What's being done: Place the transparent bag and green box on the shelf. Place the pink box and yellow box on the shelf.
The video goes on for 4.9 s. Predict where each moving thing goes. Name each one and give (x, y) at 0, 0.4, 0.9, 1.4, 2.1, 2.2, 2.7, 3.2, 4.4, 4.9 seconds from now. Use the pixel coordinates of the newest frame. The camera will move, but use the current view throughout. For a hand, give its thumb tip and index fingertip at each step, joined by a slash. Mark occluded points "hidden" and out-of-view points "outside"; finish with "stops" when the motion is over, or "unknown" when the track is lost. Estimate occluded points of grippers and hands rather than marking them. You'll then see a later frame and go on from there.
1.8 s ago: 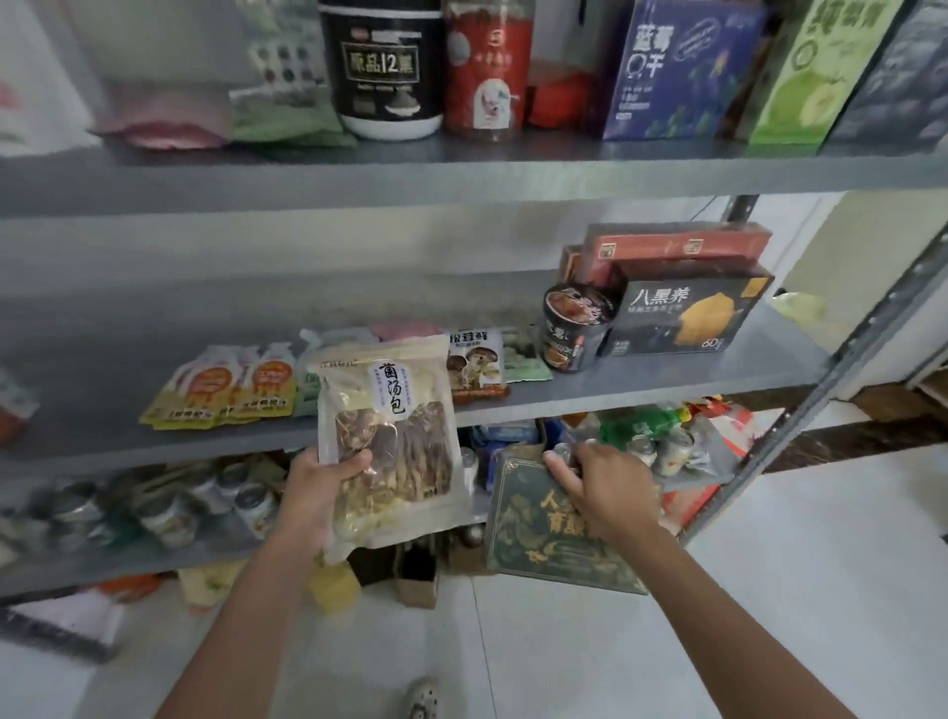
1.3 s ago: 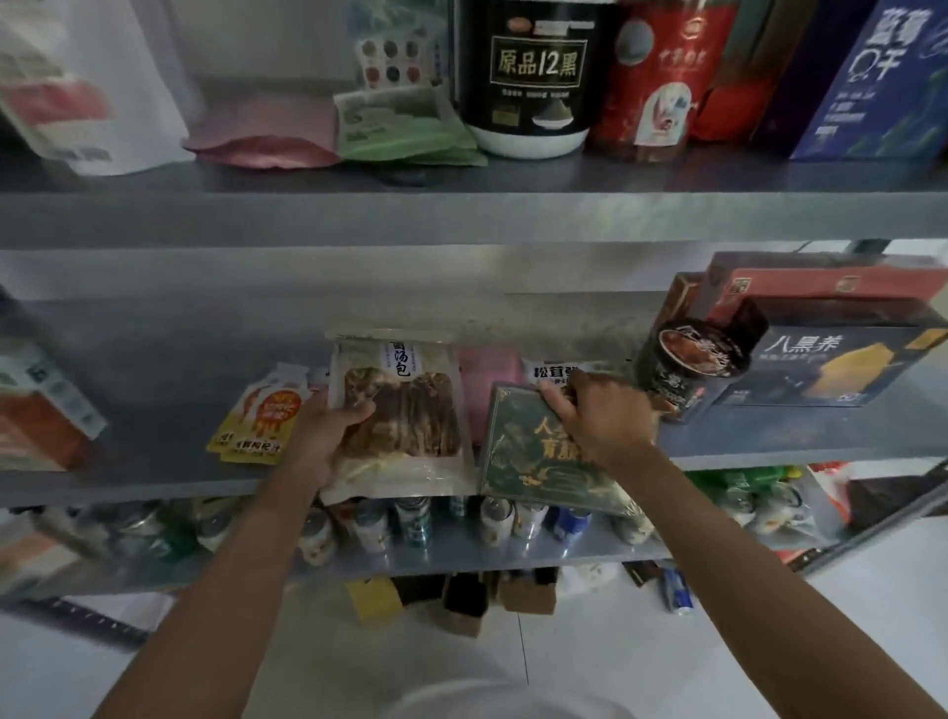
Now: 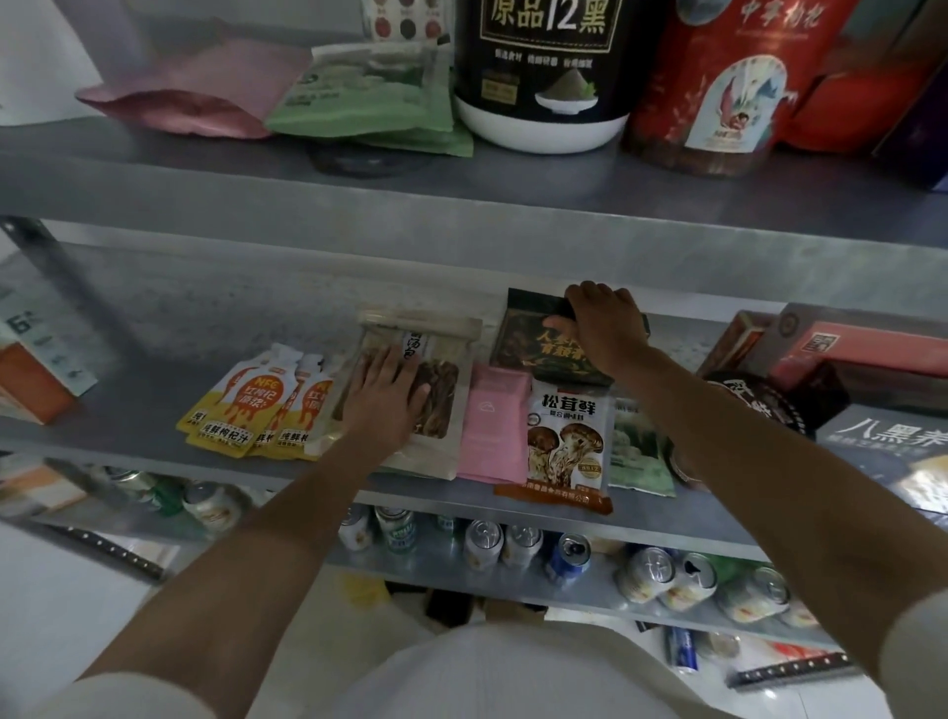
dark green box with gold lettering: (563, 341) (584, 344) (587, 343) (598, 349) stops
left hand: (425, 379)/(412, 354) (422, 380)/(415, 346) (424, 382)/(417, 345) (504, 461)/(505, 434) outside outside unknown
right hand: (545, 321)/(578, 307) (563, 316)/(594, 306) (567, 327)/(590, 295) (581, 488)/(598, 465) outside outside unknown

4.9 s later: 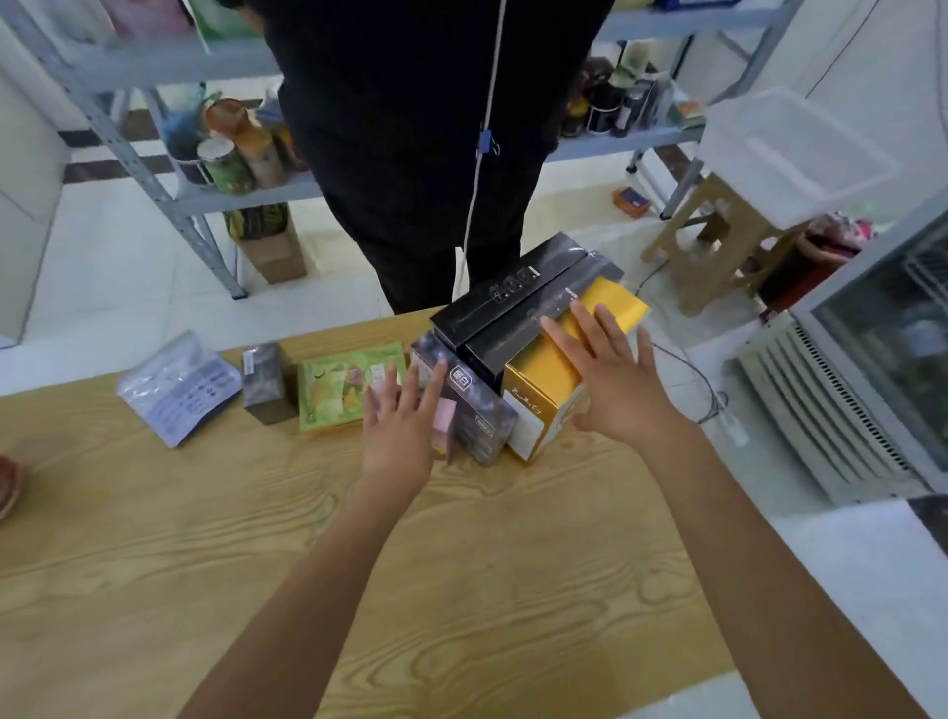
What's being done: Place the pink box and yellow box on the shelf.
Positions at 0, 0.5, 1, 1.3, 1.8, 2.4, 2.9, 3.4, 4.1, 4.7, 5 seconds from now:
small pink box: (441, 426) (432, 456) (460, 539) (450, 556) (454, 604) outside outside hidden hidden hidden hidden
yellow and white biscuit box: (570, 371) (563, 384) (568, 481) (571, 481) (562, 469) (443, 545) outside outside hidden hidden hidden
left hand: (412, 435)/(436, 353) (405, 469)/(417, 383) (447, 562)/(444, 503) (449, 608)/(426, 561) (456, 626)/(418, 613) outside unknown
right hand: (571, 418)/(549, 310) (590, 428)/(565, 345) (586, 546)/(559, 435) (668, 540)/(637, 404) (678, 448)/(636, 421) (440, 492)/(463, 532) outside unknown

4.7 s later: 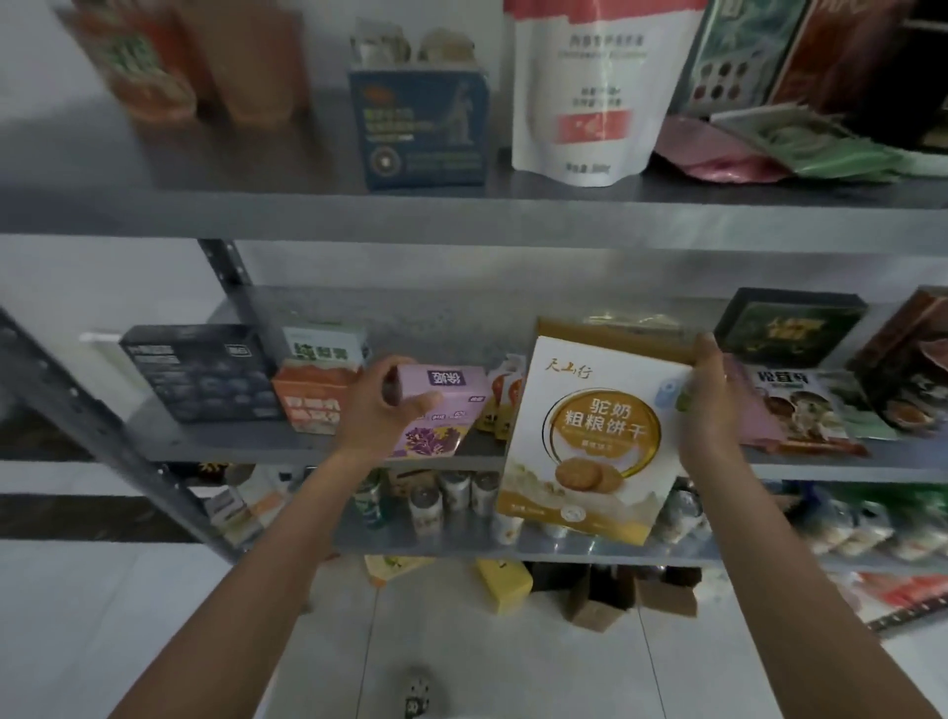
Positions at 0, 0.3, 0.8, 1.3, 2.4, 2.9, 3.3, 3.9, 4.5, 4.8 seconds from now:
small pink box: (437, 412) (432, 413) (417, 412) (417, 409) (421, 409) (425, 409) (446, 394) (447, 387) (448, 387) (417, 395)
yellow and white biscuit box: (600, 433) (554, 394) (508, 351) (469, 334) (401, 317) (434, 318) (431, 314) (437, 313) stops
left hand: (440, 391)/(416, 369) (420, 389)/(417, 356) (381, 391)/(391, 351) (376, 395)/(379, 350) (372, 388)/(377, 353) (379, 382)/(377, 351) (403, 379)/(397, 338) (400, 378)/(398, 336) (415, 385)/(417, 332) (546, 412)/(550, 376)
right hand: (702, 332)/(686, 351) (650, 311)/(634, 325) (610, 269)/(597, 287) (556, 243)/(538, 266) (467, 253)/(456, 266) (500, 256)/(491, 280) (499, 255)/(486, 280) (507, 261)/(500, 262) (528, 266)/(514, 282) (659, 435)/(686, 428)

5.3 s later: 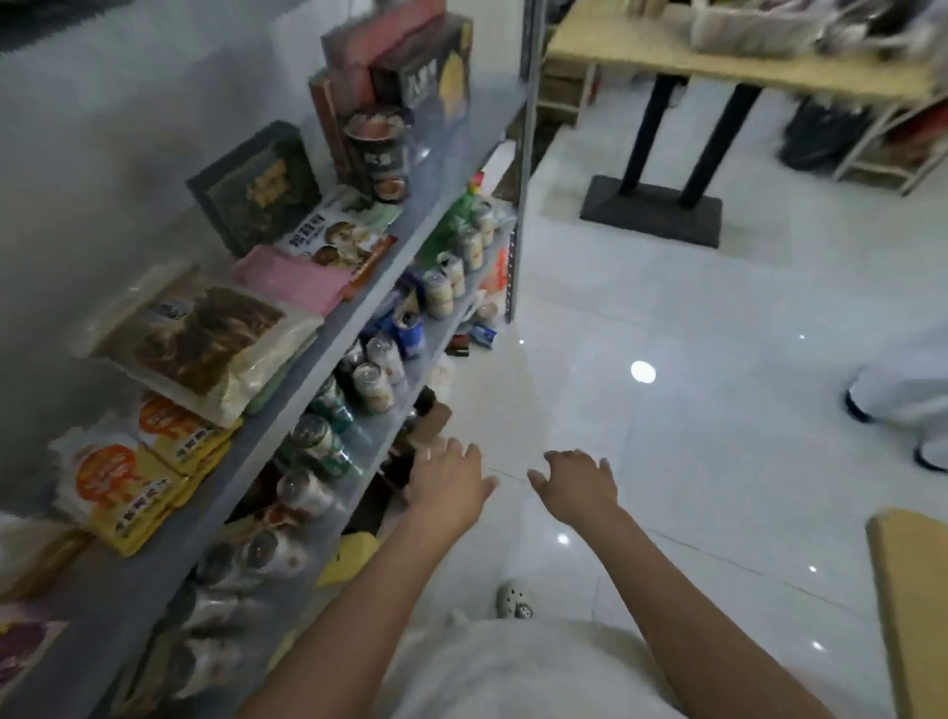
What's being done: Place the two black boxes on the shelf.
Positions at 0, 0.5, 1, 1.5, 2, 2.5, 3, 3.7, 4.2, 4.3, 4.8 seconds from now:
left hand: (495, 470)/(471, 440) (632, 597)/(632, 553) outside outside unknown
right hand: (531, 467)/(549, 459) (691, 656)/(713, 658) outside outside unknown

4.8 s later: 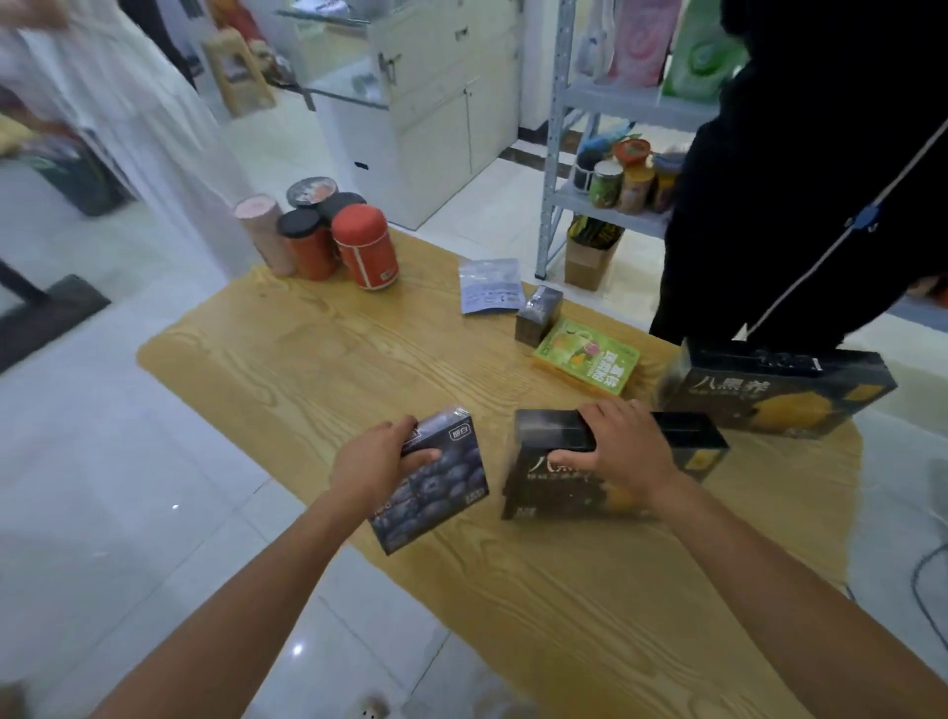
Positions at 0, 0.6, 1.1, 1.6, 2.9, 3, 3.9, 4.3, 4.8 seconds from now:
dark blueberry box: (431, 482) outside outside outside hidden hidden hidden hidden hidden
black box with walnut picture: (610, 464) (78, 609) outside outside outside outside outside outside outside
left hand: (438, 446)/(414, 425) outside outside outside unknown
right hand: (544, 448)/(583, 430) outside/(26, 563) outside outside outside outside outside outside outside

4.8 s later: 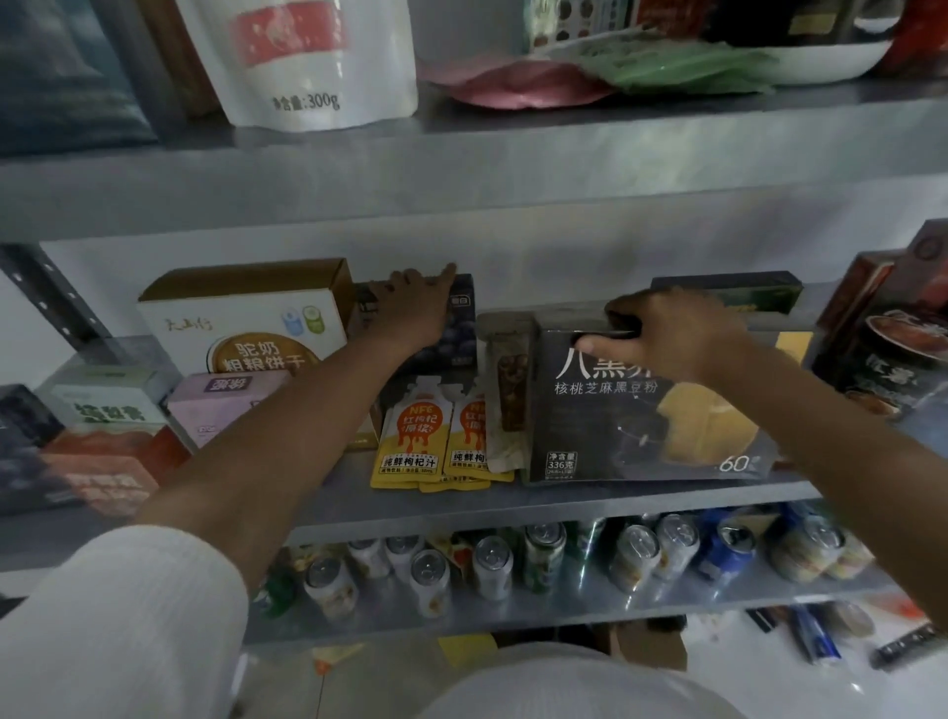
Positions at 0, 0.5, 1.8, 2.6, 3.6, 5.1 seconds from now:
dark blueberry box: (427, 326) (424, 322) (398, 341) stops
black box with walnut picture: (664, 397) (653, 394) (710, 413) outside outside outside
left hand: (448, 319)/(445, 265) (450, 295)/(454, 275) (640, 357)/(613, 335) outside outside outside
right hand: (585, 347)/(633, 340) (572, 327)/(609, 332) (872, 374)/(873, 351) outside outside outside

